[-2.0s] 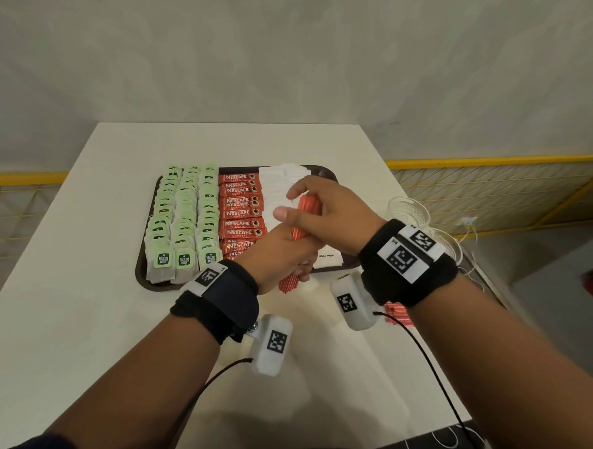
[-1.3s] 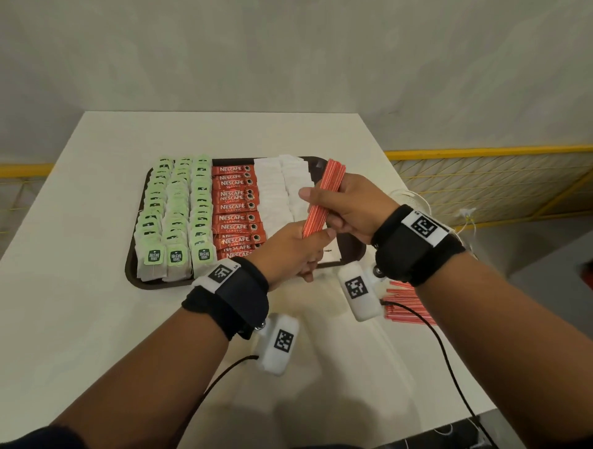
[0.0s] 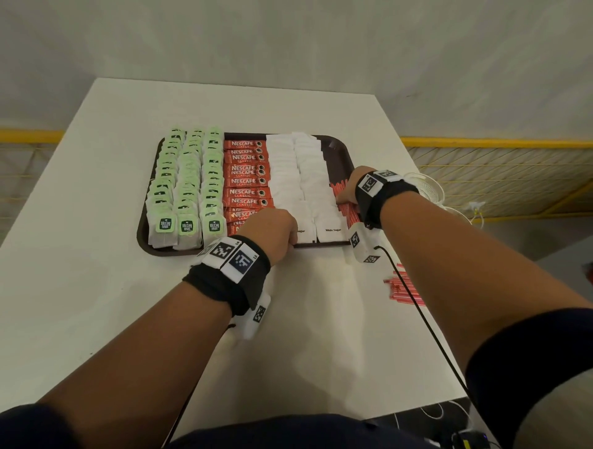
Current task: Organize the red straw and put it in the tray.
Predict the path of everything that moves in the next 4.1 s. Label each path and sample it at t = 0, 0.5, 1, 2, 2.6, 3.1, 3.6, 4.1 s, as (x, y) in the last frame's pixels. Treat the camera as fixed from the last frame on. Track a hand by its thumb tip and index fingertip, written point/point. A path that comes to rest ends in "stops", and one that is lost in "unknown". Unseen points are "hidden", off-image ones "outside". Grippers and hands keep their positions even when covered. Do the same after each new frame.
bundle of red straws: (406, 287) (406, 287) (440, 292) (452, 298) (447, 302) (453, 272) (388, 255) (365, 244)
left hand: (288, 237)/(296, 237) (289, 243)/(291, 241) (413, 292)/(408, 264) (420, 283)/(419, 277) (421, 287)/(418, 282) (431, 277)/(412, 283) (388, 261)/(370, 269) (312, 209)/(351, 273)
right hand: (335, 199)/(353, 194) (344, 181)/(366, 186) (442, 306)/(449, 288) (438, 305)/(450, 301) (436, 301)/(442, 299) (494, 226)/(459, 217) (400, 187)/(377, 206) (392, 130)/(394, 186)

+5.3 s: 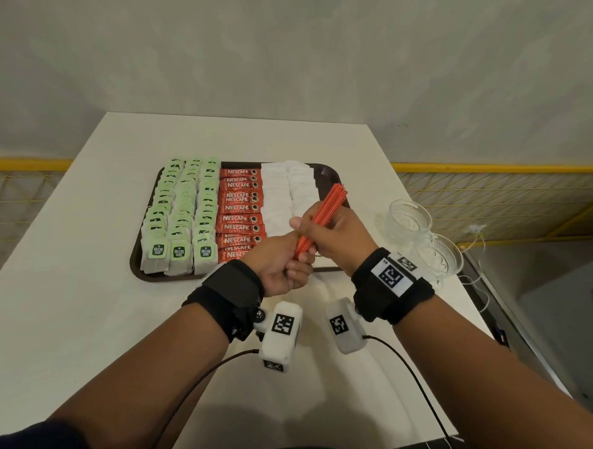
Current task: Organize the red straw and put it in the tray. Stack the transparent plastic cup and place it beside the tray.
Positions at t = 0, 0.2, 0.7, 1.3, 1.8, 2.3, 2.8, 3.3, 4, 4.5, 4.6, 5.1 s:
bundle of red straws: (320, 220) (322, 206) (336, 165) (325, 179) (323, 187) (241, 174) stops
brown tray of sachets: (244, 218) (244, 218) (244, 218) (244, 218) (244, 218) (244, 218) (244, 218) (249, 219) (176, 210) (163, 205) stops
left hand: (309, 224)/(312, 251) (292, 212)/(313, 241) (293, 272)/(294, 267) (292, 270)/(292, 267) (292, 271)/(292, 267) (290, 272)/(290, 268) (291, 251)/(281, 252) (126, 258)/(123, 256) (28, 256)/(34, 252) (12, 244)/(17, 239) (14, 243)/(17, 238) (3, 216)/(3, 223)
right hand: (295, 218)/(306, 228) (304, 198)/(312, 212) (320, 168)/(334, 171) (315, 184)/(328, 182) (317, 185)/(331, 179) (324, 179)/(338, 183) (342, 211)/(353, 208) (353, 250)/(357, 235) (282, 227)/(283, 227) (265, 228)/(268, 215) (264, 227)/(267, 215) (264, 214)/(275, 204)

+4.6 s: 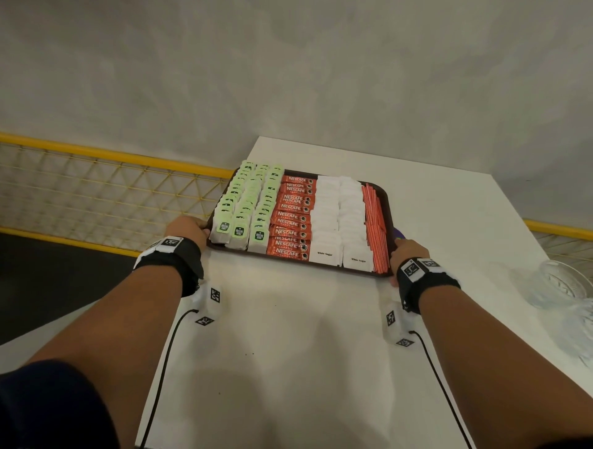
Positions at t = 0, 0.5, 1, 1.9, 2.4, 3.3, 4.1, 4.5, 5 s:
transparent plastic cup: (557, 286) (557, 286) (557, 286) (551, 283) (496, 254) (372, 209) (425, 239) stops
transparent plastic cup: (580, 331) (580, 331) (580, 331) outside (562, 300) (420, 206) stops
left hand: (206, 230)/(205, 226) (212, 209)/(205, 214) (488, 233)/(470, 212) (554, 307)/(535, 258) (508, 274)/(477, 231) (383, 226)/(354, 188) (429, 261)/(415, 204) (419, 264)/(411, 218) (422, 258)/(408, 223)
right hand: (397, 258)/(398, 247) (407, 247)/(415, 239) outside (590, 359)/outside (558, 315)/(566, 329) (412, 218)/(426, 228) (450, 239)/(436, 237) (449, 250)/(440, 244) (445, 248)/(438, 247)

